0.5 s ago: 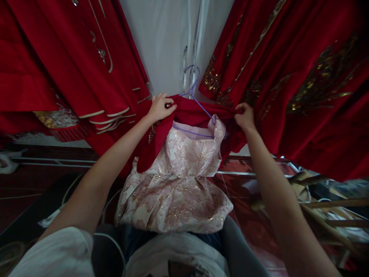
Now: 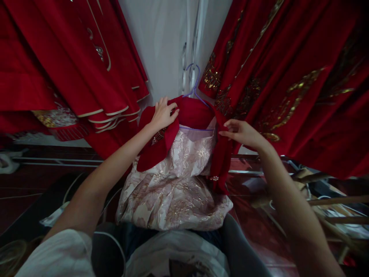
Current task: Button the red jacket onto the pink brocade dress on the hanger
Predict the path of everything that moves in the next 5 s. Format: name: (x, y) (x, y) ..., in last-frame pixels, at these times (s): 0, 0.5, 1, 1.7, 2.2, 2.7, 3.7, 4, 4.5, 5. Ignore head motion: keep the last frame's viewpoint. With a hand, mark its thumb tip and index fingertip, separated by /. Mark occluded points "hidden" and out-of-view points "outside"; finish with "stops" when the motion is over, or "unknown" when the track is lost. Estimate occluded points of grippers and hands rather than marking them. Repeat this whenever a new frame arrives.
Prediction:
red jacket with floral clasps: (190, 117) (186, 120) (185, 125) (185, 125) (185, 125) (185, 125) (185, 133) (185, 131) (185, 137) (186, 138)
left hand: (178, 111)/(176, 110) (184, 134)/(185, 129) (182, 133)/(181, 127) (185, 135)/(185, 133) (184, 134)/(186, 133) (184, 134)/(185, 135) (176, 150)/(175, 143) (165, 148)/(166, 146) (194, 159)/(195, 153) (181, 145)/(183, 146)
right hand: (219, 133)/(224, 128) (190, 127)/(191, 125) (188, 136)/(191, 130) (189, 130)/(189, 128) (188, 132)/(188, 124) (187, 132)/(187, 125) (199, 148)/(199, 145) (210, 143)/(210, 144) (204, 142)/(203, 143) (185, 153)/(191, 148)

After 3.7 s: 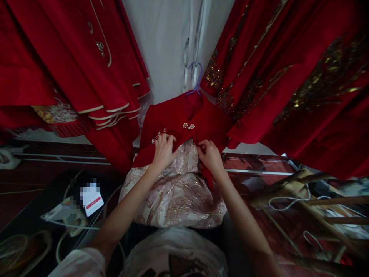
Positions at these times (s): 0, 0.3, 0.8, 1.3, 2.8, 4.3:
left hand: (176, 148)/(175, 141) (165, 146)/(166, 144) (195, 158)/(195, 151) (182, 143)/(184, 144) (163, 130)/(165, 131) (169, 147)/(167, 143)
right hand: (199, 147)/(200, 144) (210, 141)/(211, 143) (205, 140)/(204, 141) (185, 151)/(191, 146) (180, 143)/(185, 137) (176, 145)/(174, 142)

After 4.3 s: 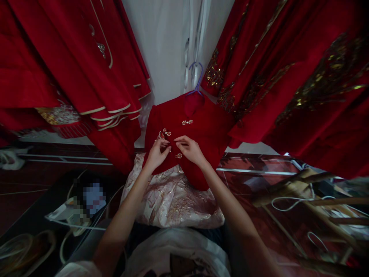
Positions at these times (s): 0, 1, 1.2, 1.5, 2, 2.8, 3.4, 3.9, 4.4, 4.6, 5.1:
left hand: (170, 147)/(168, 143) (171, 158)/(171, 156) stops
right hand: (178, 145)/(176, 142) (173, 157)/(177, 156) (174, 155)/(178, 155) (175, 155)/(177, 157) (199, 148)/(196, 140) (203, 145)/(201, 139) (202, 146)/(200, 140) (200, 147)/(198, 142) stops

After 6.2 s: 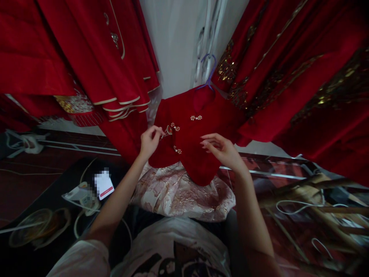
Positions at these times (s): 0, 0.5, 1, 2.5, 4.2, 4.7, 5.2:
pink brocade dress: (180, 192) (180, 192) (180, 192) (180, 192) (180, 192) (180, 192) (184, 169)
red jacket with floral clasps: (193, 134) (193, 134) (193, 134) (197, 134) (197, 105) (201, 112) (160, 136)
left hand: (162, 131)/(163, 136) (177, 154)/(176, 149) (180, 152)/(178, 150) (200, 120)/(198, 118) (179, 108)/(178, 105) (167, 105)/(166, 109) (169, 102)/(169, 103)
right hand: (204, 144)/(201, 139) (199, 149)/(194, 147) (198, 151)/(193, 149) (205, 152)/(200, 150) (224, 96)/(231, 104) unknown

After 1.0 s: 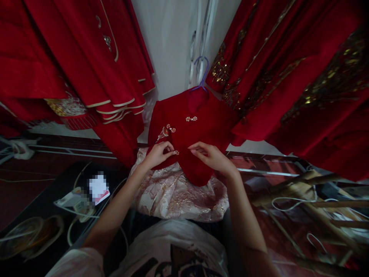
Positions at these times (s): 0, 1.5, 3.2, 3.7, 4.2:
pink brocade dress: (176, 192) (176, 192) (176, 192) (176, 192) (180, 170)
red jacket with floral clasps: (189, 135) (192, 135) (192, 107) (196, 113) (156, 138)
left hand: (176, 153)/(174, 152) (195, 121)/(193, 119) (174, 110)/(173, 106) (162, 107)/(162, 111) (165, 104)/(165, 105)
right hand: (193, 152)/(188, 150) (200, 152)/(195, 150) (217, 98)/(225, 105) unknown

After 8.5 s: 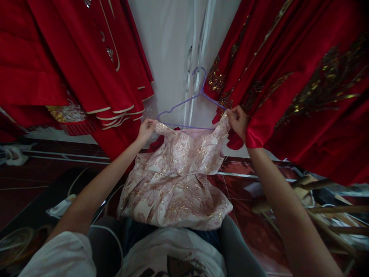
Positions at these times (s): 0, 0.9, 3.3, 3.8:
right hand: (228, 109)/(230, 115) (228, 110)/(230, 115) (237, 101)/(242, 107) (236, 102)/(241, 108)

